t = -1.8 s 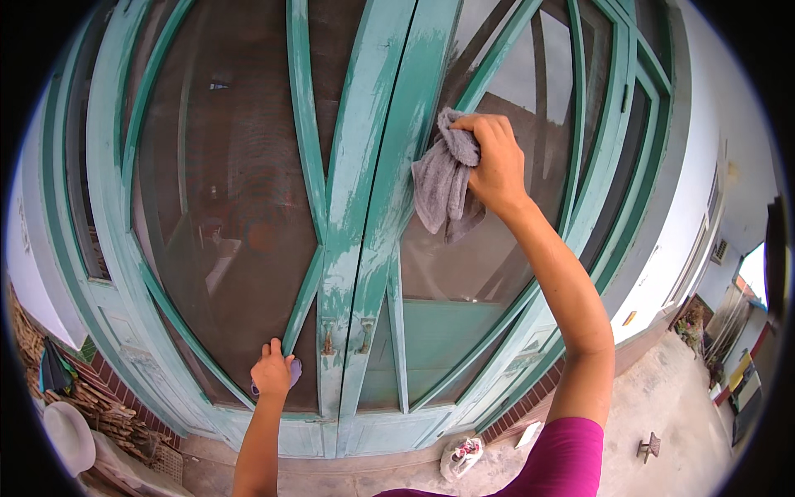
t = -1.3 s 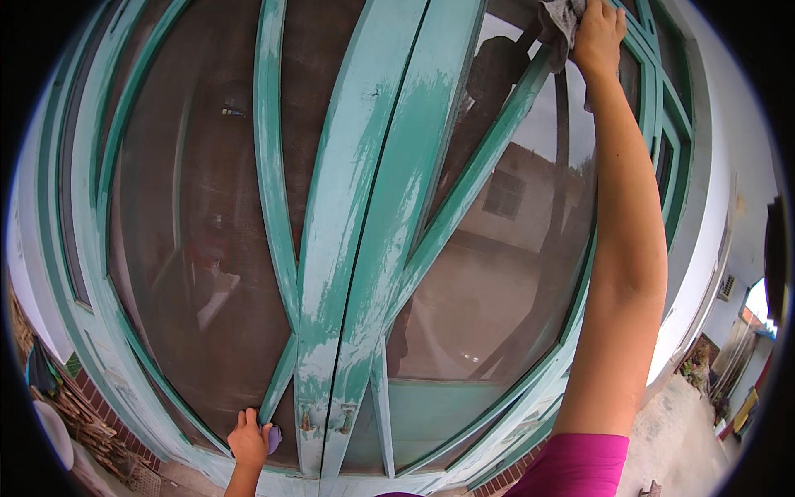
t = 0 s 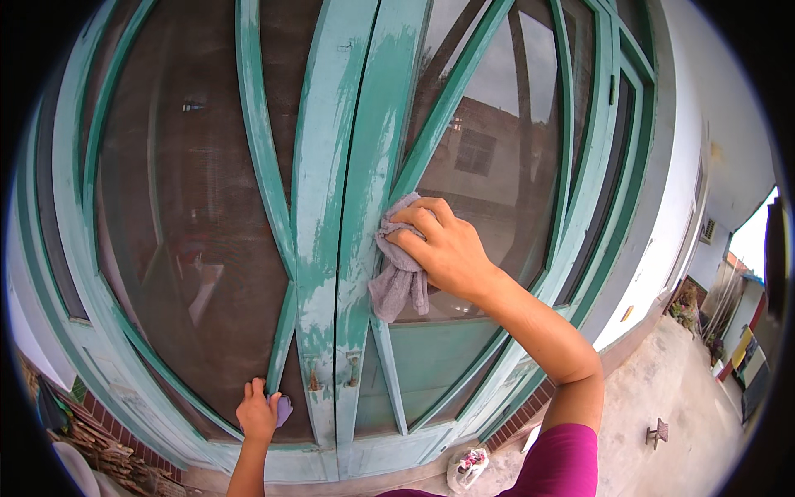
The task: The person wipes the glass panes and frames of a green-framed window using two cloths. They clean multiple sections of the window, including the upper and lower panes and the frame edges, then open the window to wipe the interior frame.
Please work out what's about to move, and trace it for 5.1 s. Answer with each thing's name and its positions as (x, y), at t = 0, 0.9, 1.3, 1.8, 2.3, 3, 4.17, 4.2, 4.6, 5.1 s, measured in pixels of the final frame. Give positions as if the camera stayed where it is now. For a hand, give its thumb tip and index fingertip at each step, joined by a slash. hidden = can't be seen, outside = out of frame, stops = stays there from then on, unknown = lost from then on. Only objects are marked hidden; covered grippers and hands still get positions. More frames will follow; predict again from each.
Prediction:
grey cloth: (397, 263) (564, 108) (555, 245) (572, 104) (545, 268) (531, 299) (405, 443) (407, 432) (355, 320) (389, 422)
small purple cloth: (282, 409) (275, 416) (276, 413) (273, 416) (273, 415) (269, 413) (264, 416) stops
left hand: (277, 395)/(262, 384) (266, 401)/(250, 391) (268, 398)/(254, 388) (263, 400)/(247, 390) (264, 395)/(248, 386) (262, 393)/(245, 383) (258, 397)/(238, 392) (258, 397)/(239, 391) (257, 393)/(238, 386) (252, 396)/(230, 387)
right hand: (417, 236)/(400, 218) (568, 86)/(572, 68) (563, 230)/(569, 211) (571, 87)/(565, 86) (557, 255)/(557, 238) (544, 283)/(538, 269) (403, 441)/(407, 436) (402, 433)/(407, 426) (353, 299)/(377, 264) (387, 410)/(394, 399)

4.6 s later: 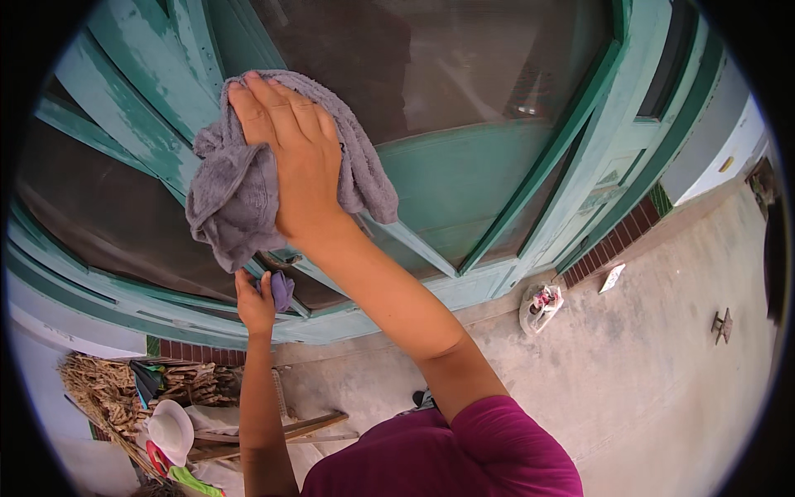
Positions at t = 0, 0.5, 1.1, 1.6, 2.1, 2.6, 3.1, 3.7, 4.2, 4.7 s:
grey cloth: (255, 180) (423, 271) (488, 284) (460, 290) (433, 281) (360, 335) (334, 337) (299, 295) (267, 271) (269, 287)
small purple cloth: (281, 291) (277, 296) (277, 300) (279, 331) (259, 468) (315, 487) outside (312, 486) (339, 470) (334, 391)
green-framed screen door: (124, 224) (124, 224) (182, 243) (195, 286) (192, 409) (187, 426) (186, 455) (172, 479) outside (197, 425)
left hand: (267, 272)/(249, 272) (261, 278)/(242, 276) (259, 281)/(241, 279) (260, 318)/(244, 309) (271, 465)/(245, 447) (288, 492)/(289, 492) outside outside outside/(328, 491) (351, 410)/(360, 416)
right hand: (252, 148)/(251, 87) (421, 256)/(428, 241) (498, 271)/(495, 269) (460, 282)/(471, 276) (430, 280)/(451, 256) (358, 338)/(365, 327) (334, 338)/(333, 324) (299, 297)/(297, 288) (264, 273)/(271, 275) (266, 287)/(269, 291)

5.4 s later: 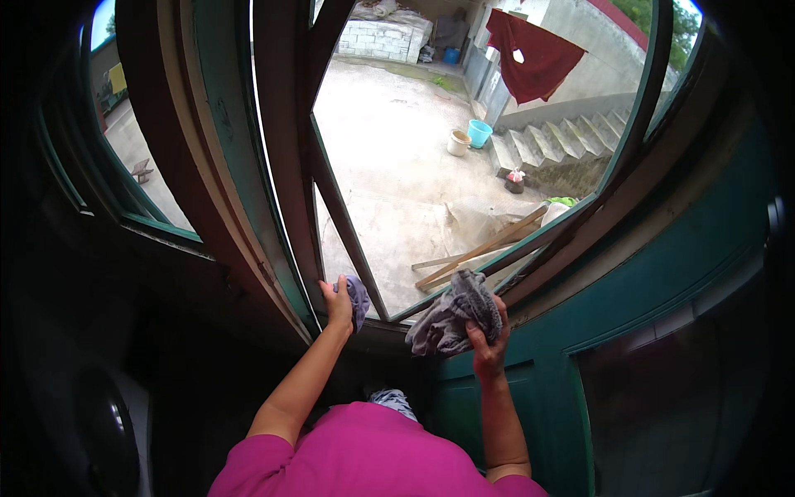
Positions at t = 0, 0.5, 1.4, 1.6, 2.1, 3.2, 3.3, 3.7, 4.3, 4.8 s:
grey cloth: (453, 317) (410, 253) (561, 175) (538, 221) hidden hidden hidden (632, 194) hidden hidden
small purple cloth: (355, 301) (346, 318) (331, 351) (326, 349) (270, 304) (239, 299) (238, 306) (220, 320) (227, 322) (229, 305)
green-framed screen door: (441, 186) (440, 184) (462, 90) stops
left hand: (340, 274)/(322, 277) (332, 291)/(325, 287) (333, 327)/(340, 336) (332, 326)/(333, 338) (266, 303)/(253, 275) (233, 295)/(229, 282) (230, 300)/(227, 287) (216, 318)/(214, 307) (227, 319)/(223, 309) (230, 298)/(225, 289)
right hand: (465, 323)/(475, 297) (392, 278)/(380, 264) (556, 184)/(563, 158) (545, 219)/(550, 191) unknown

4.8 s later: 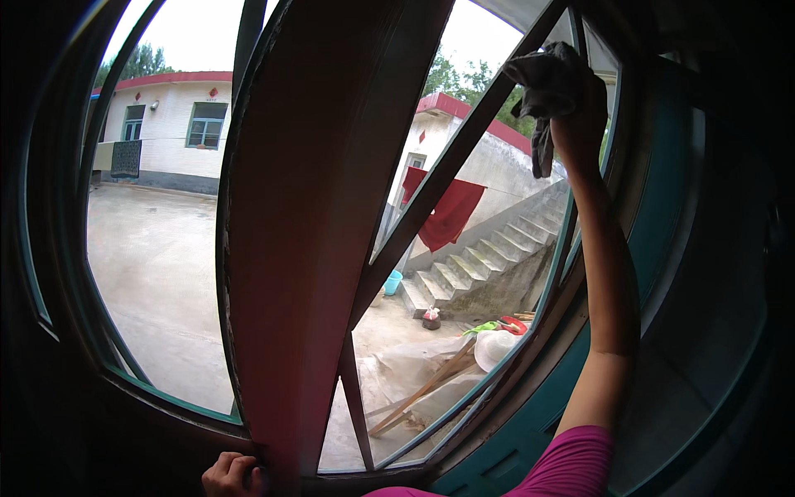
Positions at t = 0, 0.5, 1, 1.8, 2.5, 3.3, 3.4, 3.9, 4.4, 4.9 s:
grey cloth: (544, 93) (472, 29) (408, 334) (391, 425) (415, 406) (322, 408) (343, 483) (433, 449) (325, 456) outside
small purple cloth: (258, 478) (248, 490) outside outside outside outside outside outside outside outside
left hand: (258, 473)/(251, 465) (246, 484)/(242, 477) outside/(241, 494) outside outside outside outside outside outside outside
right hand: (547, 81)/(554, 60) (483, 36)/(482, 19) (413, 317)/(395, 302) (401, 428)/(393, 423) (408, 419)/(406, 414) (318, 439)/(317, 433) (345, 490)/(344, 486) (415, 455)/(426, 449) (332, 471)/(334, 455) outside/(338, 487)

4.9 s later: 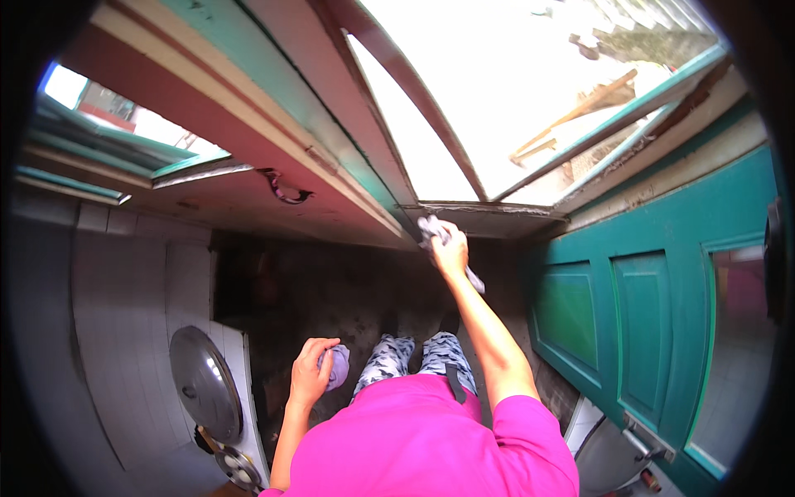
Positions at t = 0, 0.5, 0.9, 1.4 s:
grey cloth: (437, 236) (416, 250) (426, 388) (383, 409)
small purple cloth: (334, 365) (303, 331) (311, 342) (330, 365)
left hand: (331, 352)/(337, 342) (306, 317)/(315, 316) (322, 337)/(321, 336) (317, 373)/(334, 371)
right hand: (433, 236)/(438, 221) (415, 257)/(424, 247) (429, 396)/(430, 395) (380, 411)/(383, 417)

